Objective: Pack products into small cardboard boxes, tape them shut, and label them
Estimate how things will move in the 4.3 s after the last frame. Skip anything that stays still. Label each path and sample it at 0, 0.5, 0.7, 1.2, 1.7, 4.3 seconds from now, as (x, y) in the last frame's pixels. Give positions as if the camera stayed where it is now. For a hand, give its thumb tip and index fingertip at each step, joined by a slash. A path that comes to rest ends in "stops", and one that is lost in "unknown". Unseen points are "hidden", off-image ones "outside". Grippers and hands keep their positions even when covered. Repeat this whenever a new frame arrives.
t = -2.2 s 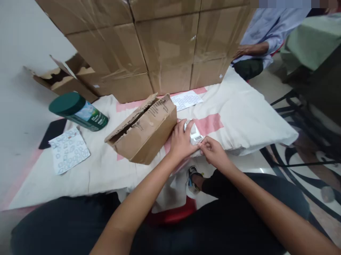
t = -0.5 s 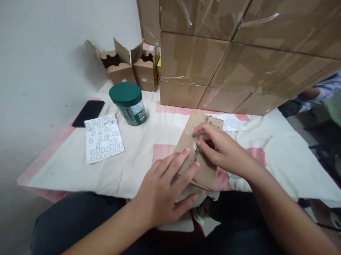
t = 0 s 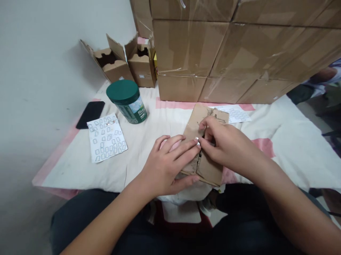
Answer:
small cardboard box with printed flaps: (205, 145) (201, 145) (202, 145) (201, 146) (202, 149) outside
left hand: (200, 178)/(199, 148) (197, 178)/(198, 150) (196, 177)/(196, 150) (193, 178)/(197, 151) (193, 179)/(196, 153) (185, 170)/(188, 162)
right hand: (202, 140)/(201, 133) (208, 139)/(218, 128) (214, 129)/(225, 116) (217, 130)/(224, 114) (219, 132)/(226, 116) (271, 124)/(267, 124)

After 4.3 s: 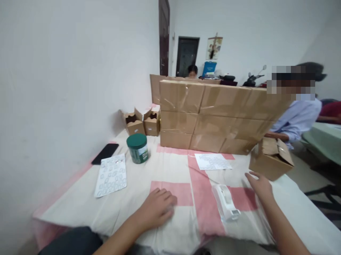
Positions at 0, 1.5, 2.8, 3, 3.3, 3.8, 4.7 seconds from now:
long narrow cardboard box: (134, 123) (134, 123) (154, 147) (172, 168) (169, 165) (169, 164) (176, 163)
green canister: (138, 149) (138, 149) (138, 149) (138, 149) (122, 153) (130, 133) (168, 174)
left hand: (172, 211)/(176, 203) (145, 142)/(145, 140) (115, 155)/(127, 153) (141, 172)/(152, 170) (133, 145)/(129, 133) (132, 133)/(121, 114) (168, 163)/(160, 146)
right hand: (242, 171)/(242, 172) (137, 146)/(135, 149) (180, 151)/(171, 143) (191, 170)/(189, 157) (187, 169)/(189, 155) (187, 170)/(189, 154) (180, 176)/(187, 157)

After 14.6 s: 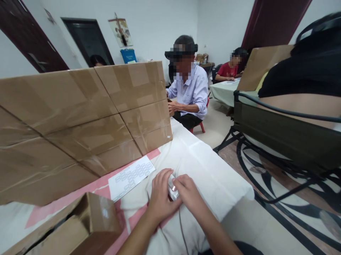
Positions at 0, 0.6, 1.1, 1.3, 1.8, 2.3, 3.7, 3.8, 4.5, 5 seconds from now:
left hand: (178, 191)/(173, 172) (178, 190)/(167, 169) (180, 191)/(165, 168) (180, 191)/(166, 168) (181, 192)/(169, 170) (180, 192)/(169, 170) (176, 187)/(159, 167) (176, 187)/(160, 167) (175, 189)/(161, 167) (176, 189)/(166, 172)
right hand: (173, 178)/(175, 190) (176, 185)/(185, 195) (183, 192)/(190, 203) (182, 193)/(193, 202) (181, 193)/(194, 204) (182, 193)/(195, 205) (180, 192)/(193, 202) (181, 192)/(193, 203) (180, 191)/(188, 203) (180, 192)/(189, 204)

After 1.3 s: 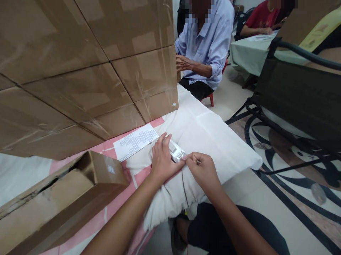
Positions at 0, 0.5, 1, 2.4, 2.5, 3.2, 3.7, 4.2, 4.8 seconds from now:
left hand: (184, 157)/(171, 135) (185, 158)/(174, 137) (185, 159)/(175, 137) (180, 154)/(164, 134) (180, 153)/(164, 134) (180, 155)/(166, 135) (180, 156)/(170, 139) stops

